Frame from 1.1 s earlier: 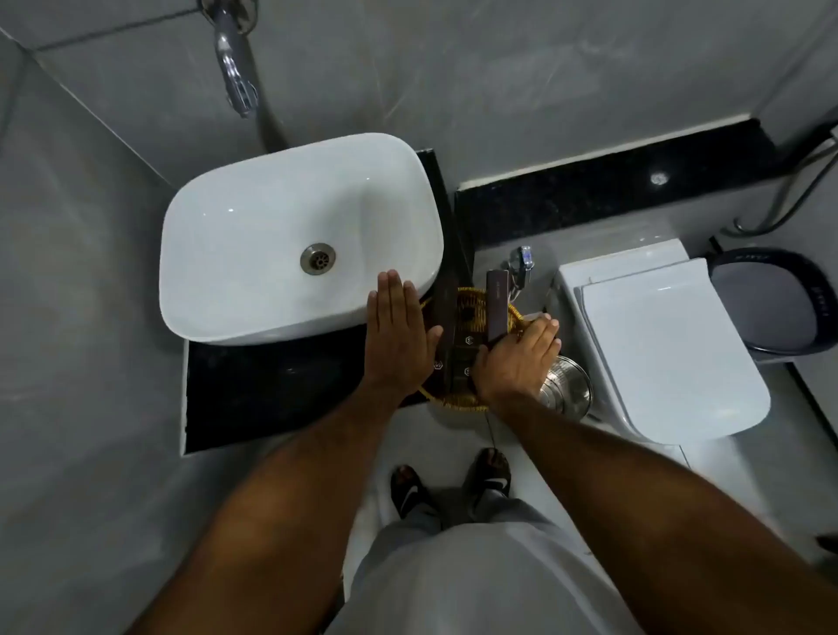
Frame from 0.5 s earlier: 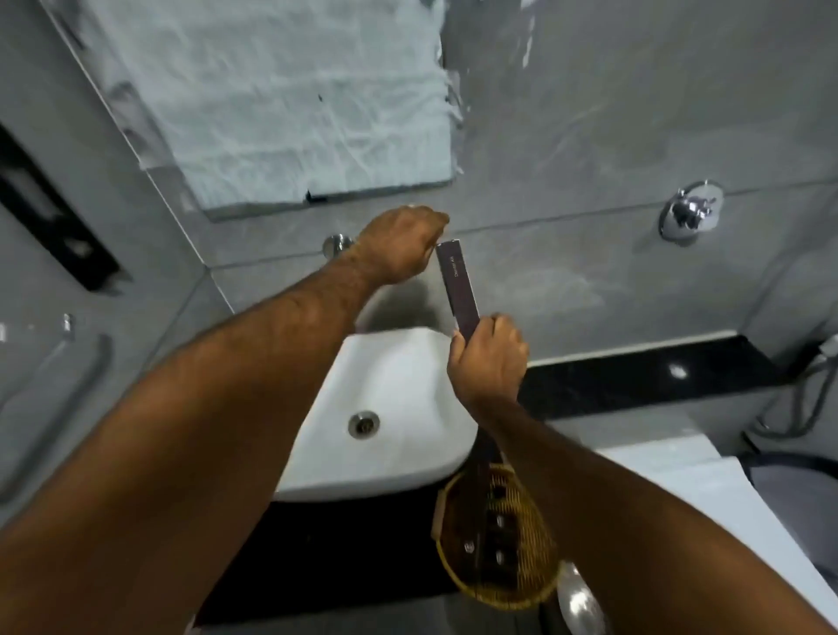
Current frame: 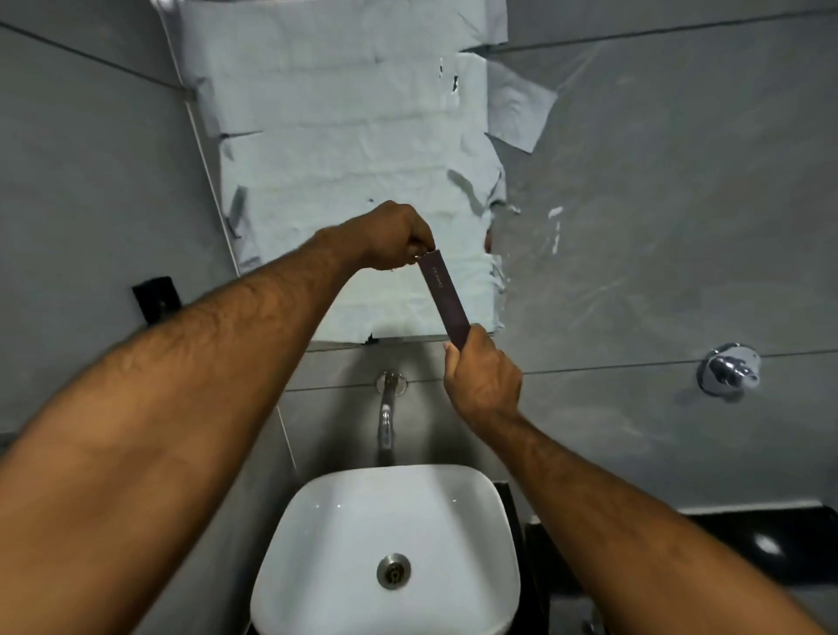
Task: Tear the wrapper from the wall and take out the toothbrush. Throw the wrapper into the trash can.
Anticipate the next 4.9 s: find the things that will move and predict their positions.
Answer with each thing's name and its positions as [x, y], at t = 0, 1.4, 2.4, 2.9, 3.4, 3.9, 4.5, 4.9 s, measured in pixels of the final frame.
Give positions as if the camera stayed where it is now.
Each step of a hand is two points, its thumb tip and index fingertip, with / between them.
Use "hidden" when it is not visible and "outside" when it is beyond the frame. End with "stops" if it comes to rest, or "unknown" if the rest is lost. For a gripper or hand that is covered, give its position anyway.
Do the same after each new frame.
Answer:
long dark brown toothbrush box: [448, 304] [410, 339] [529, 379] [670, 551] outside outside outside outside
white toothbrush: hidden [377, 405] [402, 388] [620, 535] outside outside outside [662, 577]
small toothpaste tube: hidden [388, 404] [388, 420] [612, 565] outside outside outside [641, 608]
left hand: [410, 247]/[428, 252] [384, 388]/[404, 392] [381, 416]/[391, 418] [599, 570]/[609, 569] outside outside outside [632, 605]/[639, 604]
right hand: [445, 342]/[469, 337] [434, 316]/[413, 305] [538, 421]/[543, 403] [672, 607]/[678, 589] outside outside outside [675, 618]/[647, 579]

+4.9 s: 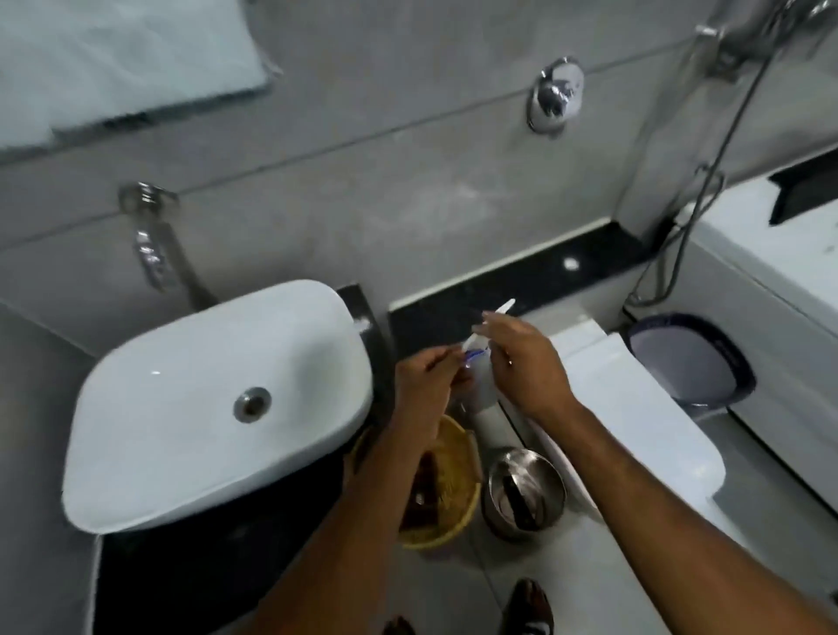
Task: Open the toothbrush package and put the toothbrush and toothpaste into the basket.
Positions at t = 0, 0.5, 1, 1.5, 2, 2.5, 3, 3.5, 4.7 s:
white toothbrush: [486, 326] [285, 357] [416, 412] [433, 457] [436, 467] [428, 469] stops
small toothpaste tube: [471, 356] [314, 353] [323, 382] [351, 403] [348, 403] [390, 407] [437, 450] [442, 456] [448, 465]
left hand: [464, 357]/[469, 354] [296, 333]/[309, 345] [310, 387]/[316, 390] [336, 404]/[345, 410] [333, 404]/[344, 409] [374, 406]/[383, 412] [437, 429]/[434, 445] [440, 448]/[440, 437] [382, 484]/[359, 441]
right hand: [499, 354]/[476, 330] [339, 349]/[339, 340] [420, 393]/[432, 407] [420, 454]/[460, 455] [409, 458]/[466, 453] [428, 385]/[425, 381] [443, 454]/[443, 455] [452, 475]/[451, 467] [439, 506]/[463, 509]

